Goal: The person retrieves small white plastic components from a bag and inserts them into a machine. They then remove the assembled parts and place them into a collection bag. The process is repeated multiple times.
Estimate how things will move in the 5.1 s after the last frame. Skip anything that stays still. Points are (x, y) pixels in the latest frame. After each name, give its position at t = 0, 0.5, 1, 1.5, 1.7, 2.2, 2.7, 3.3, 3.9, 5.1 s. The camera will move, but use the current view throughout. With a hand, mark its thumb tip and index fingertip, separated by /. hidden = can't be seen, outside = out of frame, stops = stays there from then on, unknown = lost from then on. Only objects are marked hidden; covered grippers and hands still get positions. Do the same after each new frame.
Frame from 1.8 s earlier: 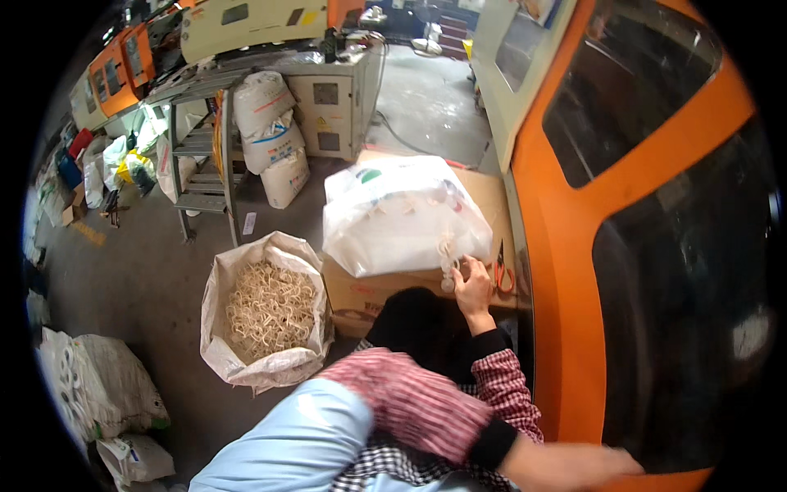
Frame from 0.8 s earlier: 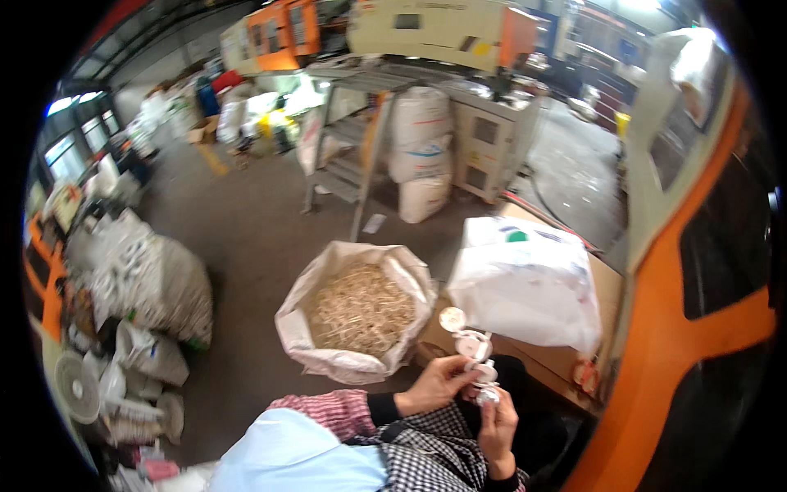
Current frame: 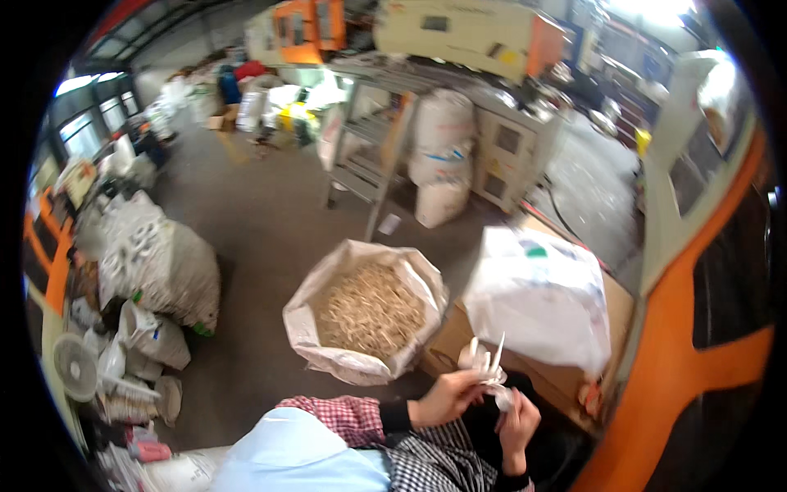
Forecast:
white plastic sprue with round parts: (484, 369) (479, 336) (500, 357) (499, 343) (479, 326) (497, 372) (498, 368) (479, 357) (485, 387) (475, 379)
round white plastic part: (489, 372) (488, 364) (497, 384) (505, 384) (540, 345) hidden hidden hidden hidden hidden
round white plastic part: (469, 357) (459, 307) (498, 322) (490, 309) (466, 297) hidden hidden (502, 385) (530, 346) hidden
round white plastic part: (474, 345) (472, 337) (498, 348) (497, 335) (477, 324) (504, 370) (507, 374) (485, 365) (481, 395) (471, 399)
left hand: (484, 394)/(490, 387) (483, 361)/(486, 359) (495, 378)/(498, 382) (490, 359)/(491, 360) (483, 343)/(485, 351) (487, 380)/(493, 373) (488, 373)/(493, 373) (483, 362)/(489, 366) (474, 389)/(487, 387) (476, 378)/(479, 388)
right hand: (515, 390)/(503, 406) (508, 352)/(500, 341) (506, 390)/(506, 375) (511, 374)/(504, 375) (548, 339)/(541, 336) (515, 354)/(506, 339) (502, 378)/(510, 364) (492, 390)/(504, 376) (537, 336)/(522, 347) (480, 403)/(477, 397)

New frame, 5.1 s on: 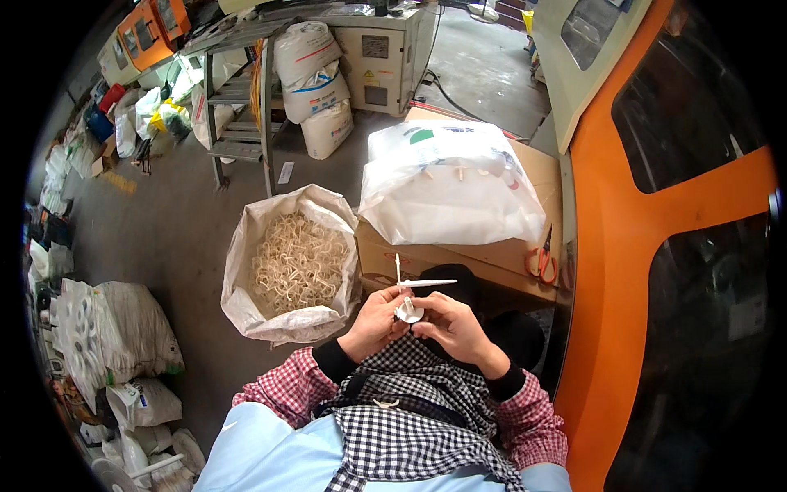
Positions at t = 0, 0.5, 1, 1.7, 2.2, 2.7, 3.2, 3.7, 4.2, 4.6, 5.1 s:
white plastic sprue with round parts: (405, 290) (409, 329) (269, 263) hidden hidden hidden hidden hidden hidden hidden hidden
orange sliding machine door: (689, 314) (689, 314) (689, 314) (689, 314) (689, 314) (723, 392) (702, 212) (675, 160) (686, 170) stops
round white plastic part: (409, 312) (470, 231) hidden hidden hidden hidden hidden hidden hidden hidden hidden
left hand: (407, 288)/(415, 298) (394, 330)/(400, 316) (289, 264)/(276, 260) (603, 478)/(618, 469) outside outside/(619, 491) (656, 298)/(664, 289) (649, 222)/(653, 210) (622, 396)/(618, 398) (614, 408)/(608, 423) (612, 408)/(608, 421)
right hand: (419, 315)/(413, 310) (467, 227)/(455, 240) (472, 274)/(462, 276) (481, 314)/(473, 316) (511, 353)/(503, 352) (508, 407)/(508, 398) (589, 451)/(594, 446) (589, 432)/(594, 428) (600, 440)/(606, 437) (603, 437)/(608, 432) (604, 436)/(613, 426)

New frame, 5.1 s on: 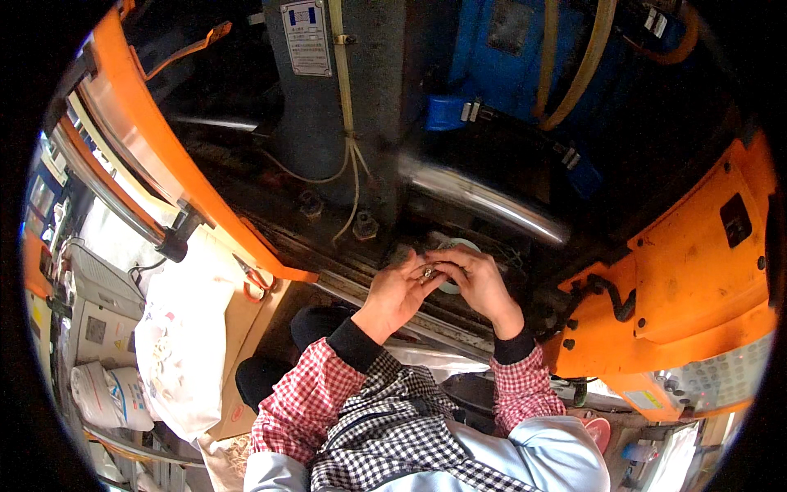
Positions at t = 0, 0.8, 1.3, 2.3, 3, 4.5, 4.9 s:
white plastic sprue with round parts: hidden hidden hidden (444, 10) (422, 46) (176, 322) hidden
small metal inserts: (427, 273) (352, 321) (327, 311) hidden hidden (330, 256) (337, 255)
left hand: (413, 249)/(432, 254) (351, 313)/(359, 315) (324, 307)/(332, 308) (294, 348)/(299, 355) (270, 367)/(280, 379) (324, 237)/(341, 242) (331, 239)/(345, 247)
right hand: (445, 266)/(435, 253) (363, 321)/(359, 314) (338, 315)/(338, 308) (469, 16)/(460, 18) (481, 71)/(479, 65) (443, 43)/(444, 46) (438, 38)/(442, 42)

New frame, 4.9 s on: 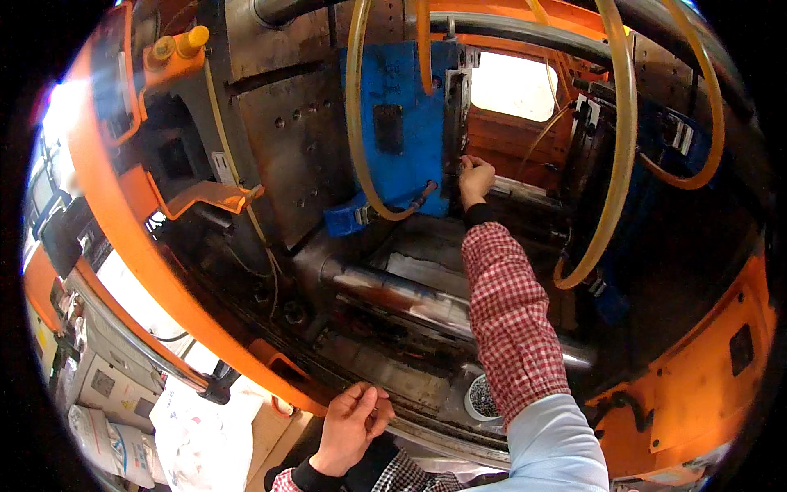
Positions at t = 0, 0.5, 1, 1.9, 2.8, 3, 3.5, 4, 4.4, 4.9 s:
small metal inserts: (376, 403) (373, 401) (374, 341) (378, 384) (380, 393) (371, 377) (375, 381) (373, 409) stops
left hand: (370, 389)/(384, 396) (370, 388)/(384, 393) (363, 331)/(379, 348) (368, 366)/(387, 364) (363, 367)/(386, 374) (358, 367)/(381, 387) (367, 360)/(388, 357) (371, 387)/(388, 382) (373, 388)/(389, 383) (370, 385)/(384, 391)
right hand: (463, 157)/(467, 160) (457, 168)/(460, 162) (383, 329)/(381, 319) (472, 144)/(472, 144) (468, 159)/(472, 148) (381, 343)/(378, 332) (413, 253)/(410, 250) (469, 117)/(474, 119) (466, 116)/(470, 114) (474, 137)/(479, 128)

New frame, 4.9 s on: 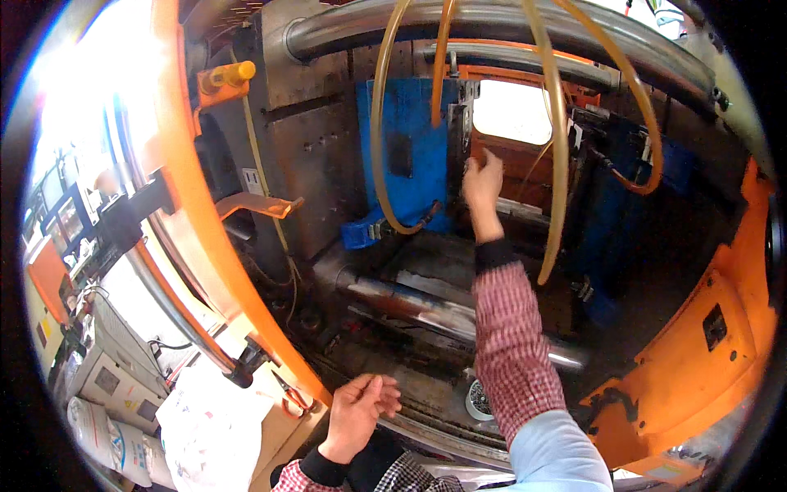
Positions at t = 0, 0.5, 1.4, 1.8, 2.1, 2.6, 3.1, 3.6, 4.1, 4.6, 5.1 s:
white plastic sprue with round parts: hidden (222, 420) (222, 420) (222, 420) (222, 420) (222, 420) (222, 420) (222, 420) (222, 420) (222, 420) (238, 447)
orange sliding machine door: (172, 228) (172, 228) (172, 228) (172, 228) (172, 228) (171, 225) (216, 182) (456, 307) (414, 350) (305, 349) (305, 349)
small metal inserts: (379, 400) (370, 383) hidden hidden hidden hidden hidden hidden hidden hidden hidden
left hand: (379, 377)/(392, 384) (357, 371)/(379, 384) (212, 340)/(191, 328) (214, 339)/(189, 326) (217, 338)/(190, 326) (223, 338)/(217, 336) (300, 372)/(295, 373) outside/(573, 489) outside/(662, 477) outside outside
right hand: (470, 163)/(475, 155) (382, 384)/(376, 374) (466, 121)/(471, 122) (466, 119)/(471, 120) (468, 121)/(472, 121) (462, 137)/(462, 125) outside/(343, 489) outside outside (238, 448)/(226, 429) (240, 450)/(234, 445)

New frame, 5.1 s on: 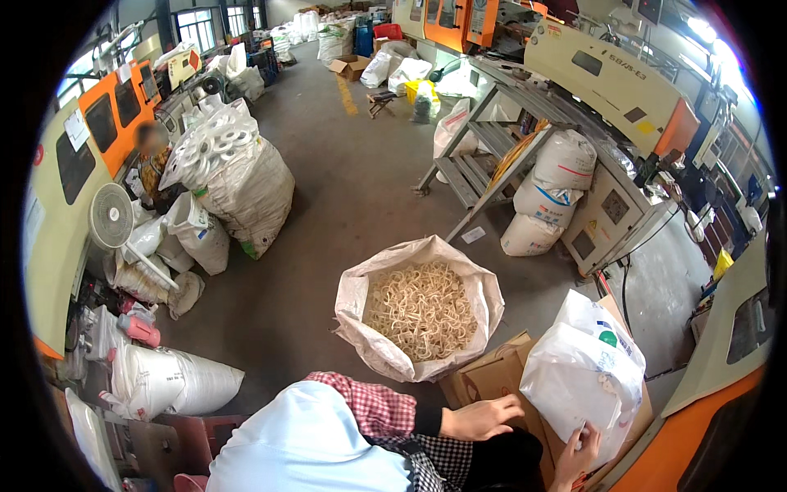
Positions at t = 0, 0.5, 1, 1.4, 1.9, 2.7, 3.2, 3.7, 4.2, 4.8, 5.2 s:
white plastic sprue with round parts: (583, 433) (484, 458) (484, 454) (487, 445) (499, 399) (515, 392) (523, 401) (497, 457) (536, 412) (533, 412) (537, 449)
round white plastic part: hidden (526, 461) (524, 449) (513, 454) (529, 412) (599, 393) hidden hidden hidden hidden hidden
left hand: (509, 432)/(518, 417) (481, 458)/(478, 456) (474, 448)/(477, 449) (471, 430)/(479, 430) (477, 394)/(491, 389) (507, 400)/(503, 400) (517, 416)/(519, 414) (488, 450)/(506, 448) (526, 411)/(525, 415) (524, 424)/(522, 427) (507, 449)/(528, 445)
right hand: (579, 430)/(584, 424) (527, 463)/(536, 449) (517, 462)/(535, 449) (523, 449)/(518, 456) (538, 409)/(528, 412) (590, 389)/(582, 396) (511, 441)/(514, 432) (541, 432)/(527, 445) (529, 436)/(537, 428) (521, 449)/(512, 443) (560, 431)/(549, 432)

